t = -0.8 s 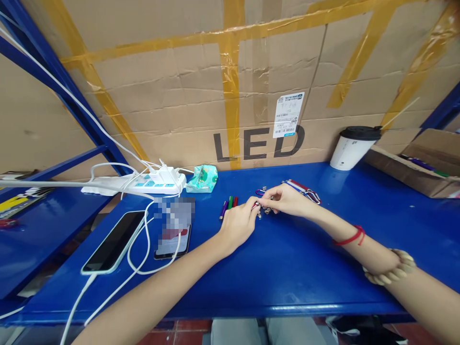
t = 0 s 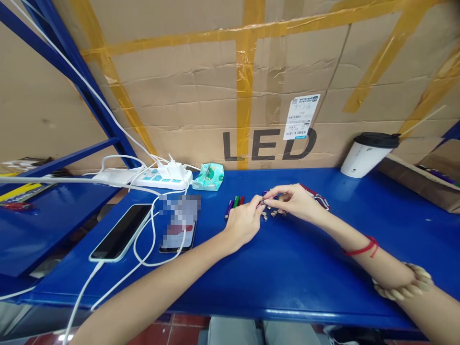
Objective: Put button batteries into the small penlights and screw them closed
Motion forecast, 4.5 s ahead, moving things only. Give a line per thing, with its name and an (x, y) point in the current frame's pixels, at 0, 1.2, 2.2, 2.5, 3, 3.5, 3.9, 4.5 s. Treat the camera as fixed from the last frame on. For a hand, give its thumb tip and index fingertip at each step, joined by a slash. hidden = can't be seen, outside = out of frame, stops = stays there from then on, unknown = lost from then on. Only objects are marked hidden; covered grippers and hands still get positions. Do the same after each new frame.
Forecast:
right hand: (264, 204)/(264, 201) (267, 208)/(270, 206) (267, 209)/(271, 207) (267, 208)/(271, 206) (265, 208)/(269, 212) (264, 208)/(271, 216) (275, 191)/(281, 195) (279, 189)/(274, 183)

